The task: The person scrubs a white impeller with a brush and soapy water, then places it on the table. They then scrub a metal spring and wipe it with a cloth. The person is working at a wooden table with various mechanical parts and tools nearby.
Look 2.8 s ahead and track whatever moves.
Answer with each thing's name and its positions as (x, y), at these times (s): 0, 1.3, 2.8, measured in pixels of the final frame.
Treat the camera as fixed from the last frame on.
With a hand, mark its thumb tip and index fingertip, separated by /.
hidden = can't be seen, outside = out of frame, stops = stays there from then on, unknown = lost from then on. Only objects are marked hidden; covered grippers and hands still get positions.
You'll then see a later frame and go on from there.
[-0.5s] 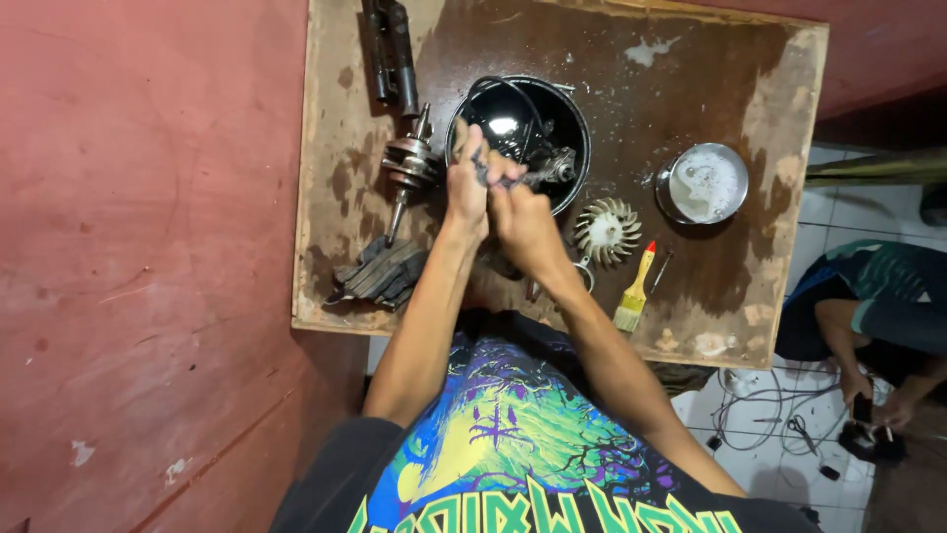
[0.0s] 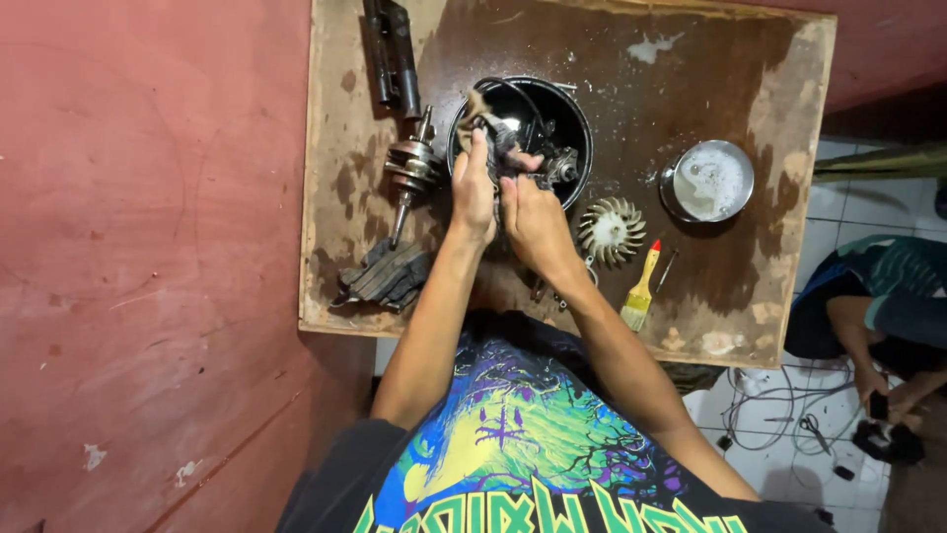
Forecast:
dirty brown wiping cloth: (485, 126) (563, 166) (518, 186)
metal spring: (500, 166) hidden (517, 194)
left hand: (473, 131)/(512, 144) (529, 197)/(541, 154) (500, 169)/(520, 155)
right hand: (508, 183)/(512, 191) (516, 232)/(521, 230) (515, 231)/(522, 196)

